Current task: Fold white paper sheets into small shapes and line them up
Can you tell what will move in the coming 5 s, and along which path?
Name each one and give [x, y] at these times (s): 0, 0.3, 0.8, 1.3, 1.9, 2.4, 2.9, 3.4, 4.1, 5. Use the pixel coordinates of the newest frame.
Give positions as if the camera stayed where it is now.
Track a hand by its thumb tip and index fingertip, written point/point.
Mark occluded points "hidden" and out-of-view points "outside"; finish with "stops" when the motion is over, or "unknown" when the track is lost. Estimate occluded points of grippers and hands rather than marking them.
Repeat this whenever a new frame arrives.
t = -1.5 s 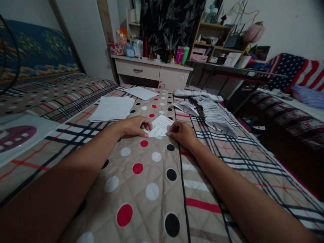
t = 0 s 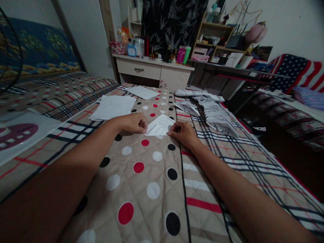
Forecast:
folded white paper with printed lines: [160, 126] [160, 126] [159, 125] [161, 125] [166, 125] [162, 121] stops
left hand: [145, 132]/[144, 133] [143, 132]/[143, 131] [146, 129]/[144, 129] [152, 134]/[144, 129] [157, 129]/[168, 124] [150, 119]/[156, 113] [161, 130]/[157, 127] [158, 128]/[158, 129] [158, 127]/[158, 121] [159, 126]/[159, 124]
right hand: [168, 133]/[172, 133] [168, 134]/[171, 133] [168, 133]/[159, 130] [172, 129]/[174, 120] [178, 127]/[178, 121] [177, 132]/[171, 127] [172, 129]/[170, 126] [174, 126]/[172, 123] [170, 128]/[165, 124] [154, 140]/[158, 125]

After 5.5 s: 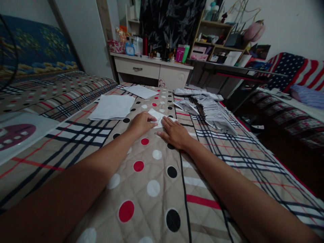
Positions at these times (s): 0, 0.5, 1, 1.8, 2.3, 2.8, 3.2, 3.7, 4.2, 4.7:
folded white paper with printed lines: [160, 118] [160, 118] [161, 118] [161, 118] [161, 119] [161, 120] [161, 119] [161, 119] [161, 126] [161, 127]
left hand: [157, 124]/[156, 121] [150, 119]/[151, 116] [150, 119]/[152, 119] [156, 123]/[153, 121] [156, 123]/[154, 122] [156, 124]/[164, 111] [155, 122]/[158, 118] [156, 122]/[157, 120] [162, 130]/[163, 114] [151, 122]/[155, 116]
right hand: [156, 133]/[161, 121] [149, 133]/[153, 119] [145, 139]/[151, 120] [165, 124]/[174, 114] [169, 121]/[171, 116] [173, 123]/[168, 121] [170, 120]/[171, 116] [169, 122]/[169, 118] [167, 123]/[166, 122] [166, 128]/[166, 125]

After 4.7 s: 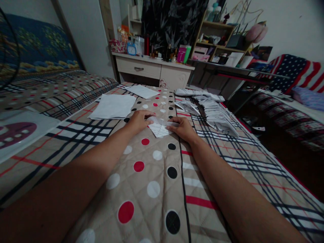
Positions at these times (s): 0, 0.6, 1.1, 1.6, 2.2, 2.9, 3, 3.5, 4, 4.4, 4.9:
folded white paper with printed lines: [161, 127] [161, 128] [161, 128] [161, 128] [159, 127] [159, 132] [160, 134] [161, 135] [161, 133] [161, 132] [162, 127]
left hand: [152, 122]/[155, 116] [156, 125]/[157, 124] [153, 124]/[155, 126] [151, 123]/[155, 126] [143, 123]/[146, 127] [158, 128]/[153, 108] [159, 129]/[157, 111] [164, 132]/[159, 132] [150, 133]/[152, 130] [149, 132]/[146, 131] [150, 124]/[145, 123]
right hand: [167, 128]/[166, 125] [168, 128]/[166, 125] [171, 128]/[169, 126] [174, 130]/[168, 131] [171, 129]/[173, 132] [167, 130]/[169, 129] [168, 129]/[170, 128] [165, 130]/[167, 129] [169, 130]/[170, 127] [171, 129]/[175, 130] [176, 120]/[179, 123]

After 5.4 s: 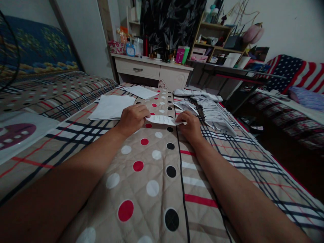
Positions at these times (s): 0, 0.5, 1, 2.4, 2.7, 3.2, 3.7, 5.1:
left hand: [144, 116]/[149, 118] [147, 127]/[149, 125] [151, 119]/[144, 125] [143, 121]/[142, 121] [145, 121]/[155, 122] [154, 127]/[161, 124] [153, 126]/[160, 121] [162, 121]/[160, 122]
right hand: [182, 124]/[176, 123] [175, 129]/[172, 127] [173, 122]/[173, 124] [175, 124]/[176, 124] [177, 125]/[170, 124] [171, 128]/[165, 124] [173, 127]/[167, 123] [163, 121]/[164, 124]

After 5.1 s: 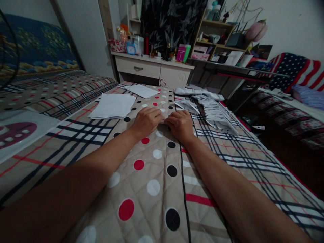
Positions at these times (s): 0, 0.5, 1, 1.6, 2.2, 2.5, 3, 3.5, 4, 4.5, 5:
folded white paper with printed lines: [164, 119] [161, 121] [160, 123] [158, 119] [161, 124] [157, 127] [155, 123] [160, 116] stops
left hand: [162, 120]/[160, 121] [159, 113]/[156, 116] [156, 110]/[146, 119] [142, 101]/[137, 114] [172, 118]/[163, 118] [167, 116]/[153, 122] [151, 104]/[140, 116] [151, 103]/[148, 105] [158, 116]/[153, 107] stops
right hand: [164, 120]/[165, 123] [169, 115]/[169, 119] [171, 117]/[172, 122] [171, 117]/[171, 122] [166, 120]/[163, 123] [164, 120]/[163, 124] [168, 118]/[167, 123] [173, 115]/[171, 119] [172, 116]/[170, 121] [170, 119]/[168, 115] [169, 121]/[168, 118]

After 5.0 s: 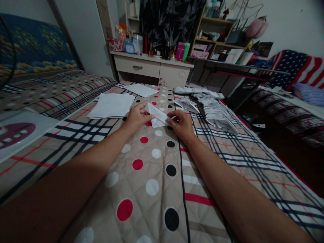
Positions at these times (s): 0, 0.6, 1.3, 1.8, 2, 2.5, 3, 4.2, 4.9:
folded white paper with printed lines: [158, 115] [158, 115] [158, 115] [159, 118] [159, 118] [159, 119] [160, 122] [160, 127] [161, 129]
left hand: [156, 117]/[151, 106] [157, 118]/[153, 108] [157, 118]/[153, 108] [158, 115]/[154, 110] [158, 114]/[155, 111] [156, 113]/[152, 114] [157, 115]/[154, 115] [159, 120]/[156, 119] [161, 123]/[158, 123]
right hand: [168, 120]/[167, 117] [165, 121]/[165, 120] [165, 122]/[165, 122] [168, 119]/[166, 121] [168, 119]/[166, 122] [167, 118]/[167, 120] [168, 118]/[170, 121] [166, 121]/[167, 124] [166, 123]/[166, 125]

